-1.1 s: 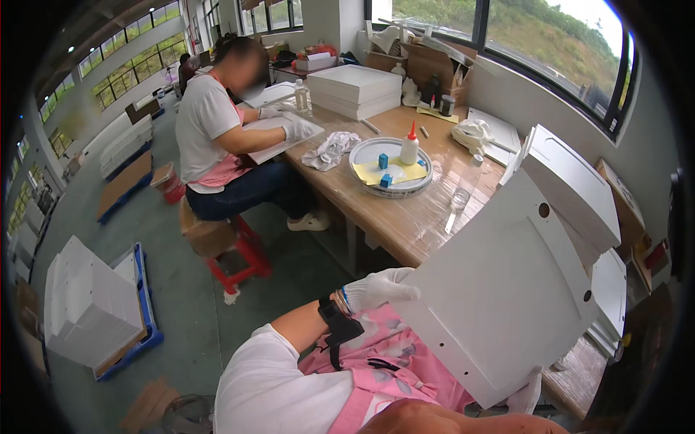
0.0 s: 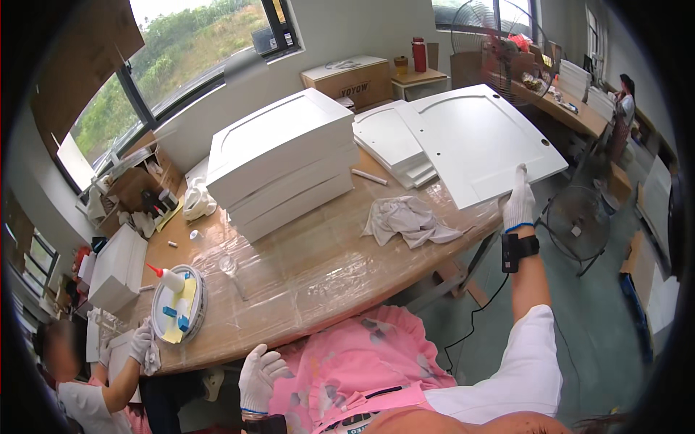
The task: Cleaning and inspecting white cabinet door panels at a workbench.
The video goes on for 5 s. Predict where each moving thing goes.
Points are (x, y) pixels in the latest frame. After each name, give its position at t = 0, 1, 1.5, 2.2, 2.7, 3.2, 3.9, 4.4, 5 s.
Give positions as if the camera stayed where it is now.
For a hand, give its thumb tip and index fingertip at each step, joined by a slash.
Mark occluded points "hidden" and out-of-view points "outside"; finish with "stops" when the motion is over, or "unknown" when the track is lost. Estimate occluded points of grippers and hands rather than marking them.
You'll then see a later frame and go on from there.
white cabinet door panel: (483, 143) (392, 138) stops
white cabinet door panel: (277, 130) (277, 130) (268, 131) (273, 133) (290, 199) (323, 320) (343, 311) stops
crumpled white rag: (407, 220) (407, 220) (407, 220) (407, 220) (407, 220) (407, 220) (426, 186) (292, 312) (306, 352)
left hand: (252, 354)/(264, 346) (260, 344)/(271, 340) (238, 387)/(247, 377) (238, 388)/(246, 378) (215, 347)/(245, 331) (270, 392)/(288, 374) (303, 381)/(310, 371) (297, 371)/(322, 367) (288, 381)/(304, 372)
right hand: (521, 162)/(509, 162) (389, 86)/(395, 84) (289, 148)/(271, 133) (290, 139)/(276, 132) (318, 220)/(292, 203) (367, 291)/(349, 265) (428, 170)/(417, 166) (289, 308)/(277, 290) (313, 251)/(317, 246)

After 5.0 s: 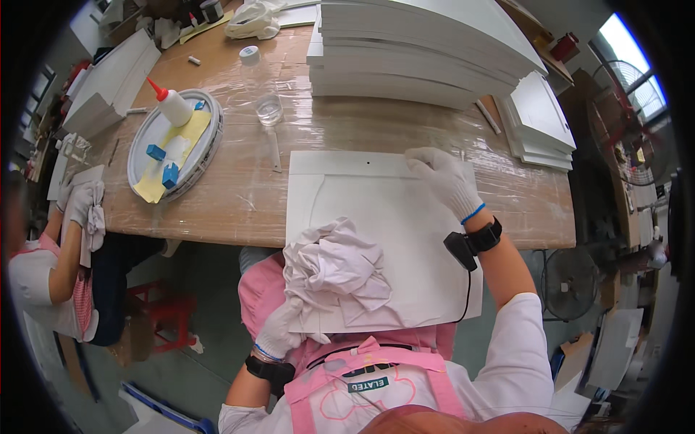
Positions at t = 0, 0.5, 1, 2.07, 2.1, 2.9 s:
thin metal scraper blade: (275, 154) (263, 153) (253, 152) (438, 77) stops
left hand: (290, 298)/(312, 291) (302, 308)/(314, 304) (303, 304)/(320, 296) (287, 303)/(305, 296) (286, 304)/(303, 297) (276, 304)/(292, 300)
right hand: (409, 160)/(408, 154) (266, 151)/(271, 148) (266, 154)/(266, 151) (448, 86)/(447, 78) stops

